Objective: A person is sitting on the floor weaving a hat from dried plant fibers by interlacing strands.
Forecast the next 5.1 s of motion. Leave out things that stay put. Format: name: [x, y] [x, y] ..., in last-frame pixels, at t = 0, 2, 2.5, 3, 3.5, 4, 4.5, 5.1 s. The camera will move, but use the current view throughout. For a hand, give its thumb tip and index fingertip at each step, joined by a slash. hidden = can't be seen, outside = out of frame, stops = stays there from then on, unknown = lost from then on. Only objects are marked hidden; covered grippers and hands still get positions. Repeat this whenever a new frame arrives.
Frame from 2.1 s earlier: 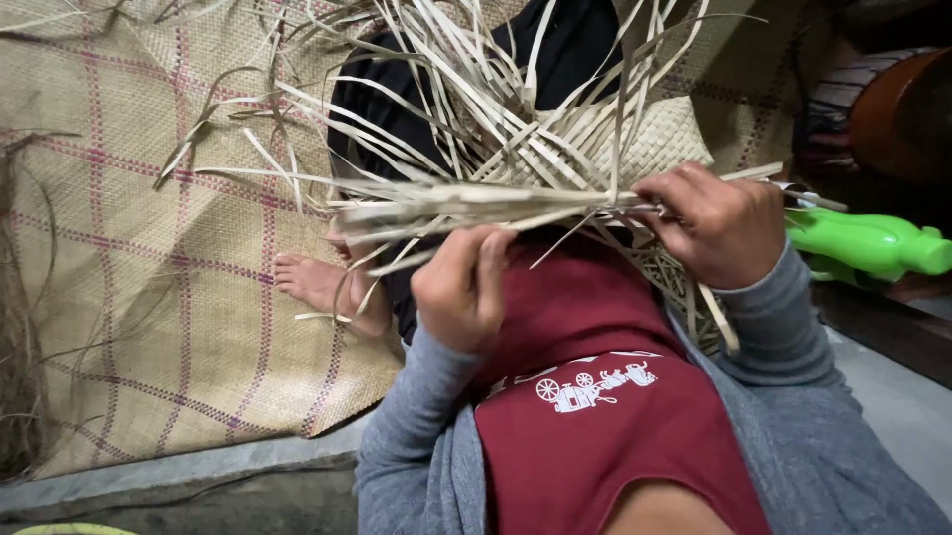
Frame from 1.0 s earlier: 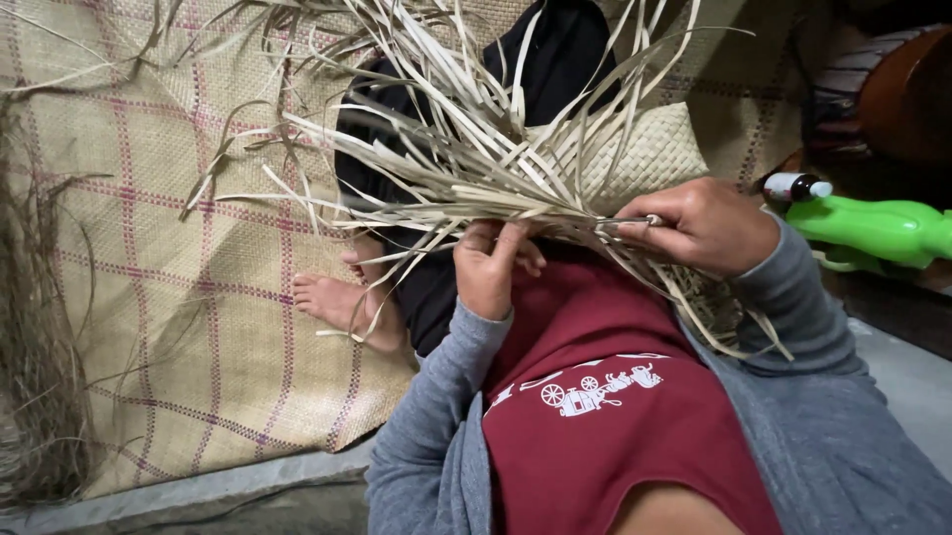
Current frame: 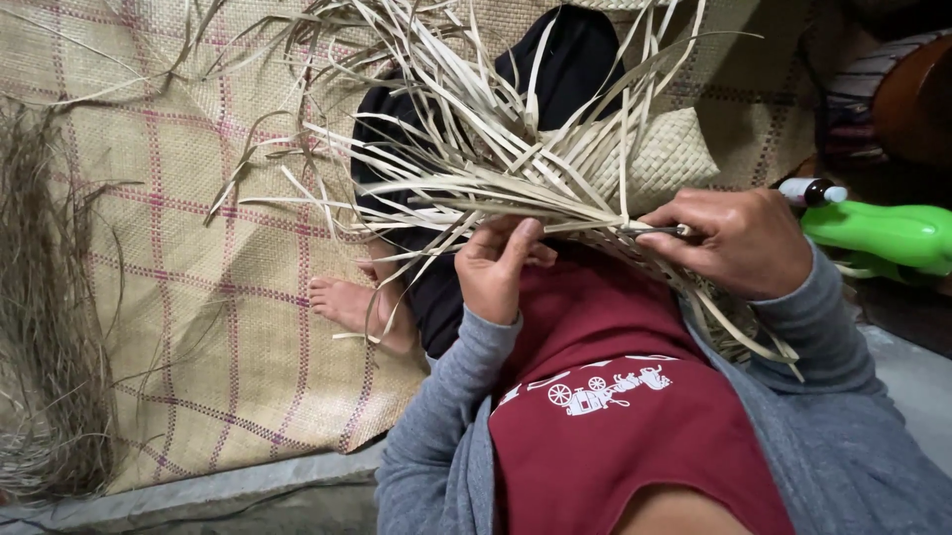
tied bundle of dried fiber strips: [558, 205] outside [820, 15] outside stops
small metal weaving tool: [660, 229] [820, 106] [826, 90] [833, 74] [833, 85] [833, 100] [651, 299] [707, 248]
single dried fiber strip: hidden hidden hidden hidden [428, 256] [489, 250] [516, 214] [512, 216]
right hand: [652, 238]/[656, 227] [790, 81]/[793, 72] [706, 103]/[706, 113] [812, 76]/[817, 63] [708, 103]/[719, 105] [761, 109]/[768, 106] [621, 313]/[643, 317] [677, 283]/[693, 286]

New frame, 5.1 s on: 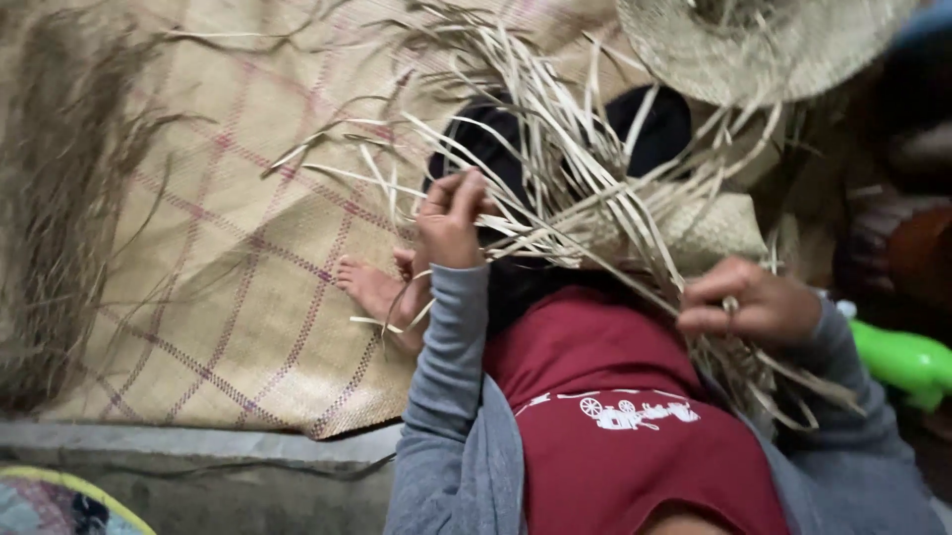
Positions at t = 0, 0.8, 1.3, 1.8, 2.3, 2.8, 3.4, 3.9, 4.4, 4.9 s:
partly woven straw hat with loose strands: [654, 230] [654, 230] [654, 230] [685, 179] [696, 219] [707, 225] stops
small metal weaving tool: [717, 305] [764, 276] [643, 320] [644, 269] hidden hidden hidden hidden hidden hidden
single dried fiber strip: [558, 238] [490, 211] hidden hidden hidden hidden hidden hidden hidden hidden
left hand: [474, 181]/[474, 177] [355, 181]/[350, 176] [506, 213]/[501, 183] [608, 238]/[594, 241] [618, 260]/[607, 251] [613, 268]/[606, 255] [604, 258]/[601, 260] [615, 254]/[605, 270] [612, 261]/[605, 270] [607, 267]/[606, 267]
right hand: [686, 328]/[698, 336] [736, 293]/[721, 285] [670, 338]/[640, 316] [664, 282]/[656, 264] [672, 288]/[656, 261] [676, 291]/[663, 275] [676, 287]/[660, 272] [666, 284]/[653, 272] [660, 283]/[647, 269] [664, 294]/[645, 268]

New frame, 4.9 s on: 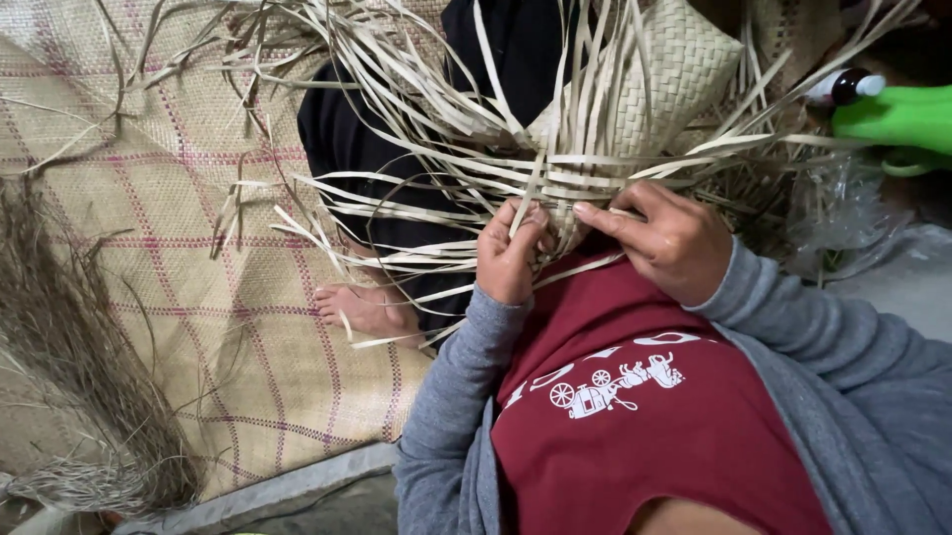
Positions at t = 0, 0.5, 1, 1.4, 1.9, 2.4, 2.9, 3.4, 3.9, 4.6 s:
left hand: [543, 216]/[545, 214] [552, 216]/[547, 209] [536, 199]/[542, 214] [532, 198]/[539, 214] [538, 201]/[543, 213] [532, 202]/[538, 221] [535, 202]/[540, 222] [534, 202]/[543, 216] [532, 197]/[538, 216] [542, 208]/[545, 213]

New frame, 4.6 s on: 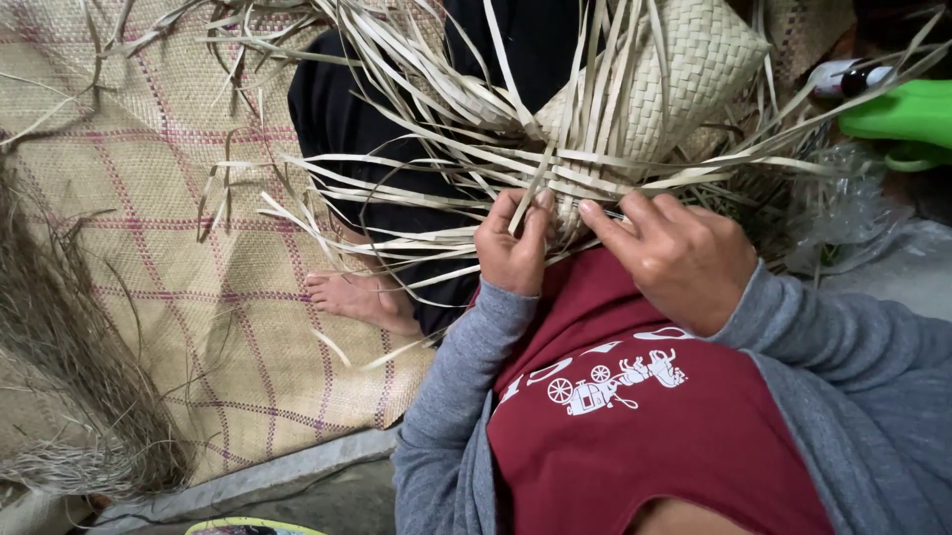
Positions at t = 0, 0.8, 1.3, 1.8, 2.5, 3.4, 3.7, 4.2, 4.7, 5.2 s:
partly woven straw hat with loose strands: [646, 101] [639, 98] [637, 100] [641, 105] [638, 111] [642, 109] [641, 105] [639, 105] [630, 116] [590, 127]
left hand: [546, 197]/[548, 202] [532, 187]/[538, 203] [552, 194]/[555, 191] [511, 229]/[517, 200] [548, 226]/[541, 212] [550, 214]/[537, 196] [544, 224]/[535, 193] [567, 250]/[557, 243] [464, 296]/[450, 280] [385, 320]/[362, 304]
right hand: [619, 215]/[593, 207] [611, 218]/[580, 205] [600, 212]/[579, 202] [599, 213]/[587, 207] [596, 212]/[595, 212] [601, 215]/[594, 214] [600, 213]/[594, 212] [592, 264]/[588, 208] [606, 216]/[616, 219] [612, 200]/[623, 197]

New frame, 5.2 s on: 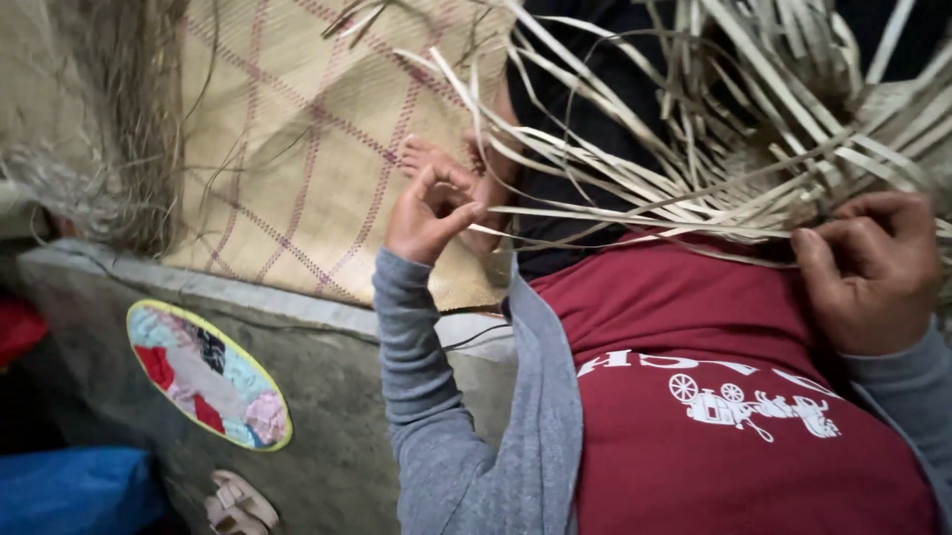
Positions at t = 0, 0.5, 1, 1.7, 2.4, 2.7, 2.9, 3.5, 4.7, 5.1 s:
partly woven straw hat with loose strands: [848, 149] [841, 137] [877, 139] [932, 164] [926, 173] [929, 169] [933, 170] [938, 163] [919, 169] [934, 164]
left hand: [477, 214]/[465, 184] [462, 202]/[471, 169] [459, 197]/[453, 160] [770, 237]/[769, 230] [738, 200]/[738, 195] [739, 205]/[742, 199] [742, 207]/[742, 193] [775, 218]/[761, 206] [745, 210]/[740, 203] [750, 193]/[748, 183]
right hand: [805, 233]/[821, 236] [816, 223]/[832, 230] [804, 231]/[817, 237] [785, 245]/[785, 237] [798, 237]/[804, 232] [800, 235]/[806, 230] [801, 235]/[807, 230] [799, 235]/[802, 231] [797, 238]/[804, 228] [803, 245]/[801, 220]

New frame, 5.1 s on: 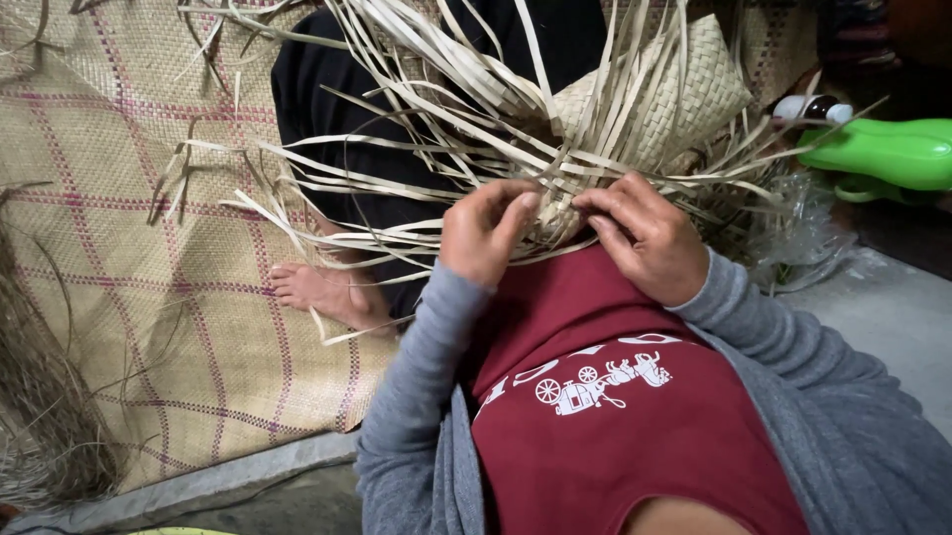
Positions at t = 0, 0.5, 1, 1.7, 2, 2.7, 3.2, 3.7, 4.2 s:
left hand: [532, 198]/[530, 190] [526, 216]/[524, 208] [517, 247]/[512, 237] [542, 229]/[527, 194] [548, 224]/[531, 195] [520, 211]/[524, 199] [548, 224]/[546, 216] [532, 216]/[526, 208] [529, 210]/[529, 213]
right hand: [595, 217]/[579, 201] [587, 217]/[574, 200] [587, 218]/[575, 203] [574, 220]/[565, 210] [571, 218]/[564, 209] [578, 217]/[571, 213] [583, 217]/[565, 209] [598, 224]/[556, 201] [576, 229]/[567, 216]

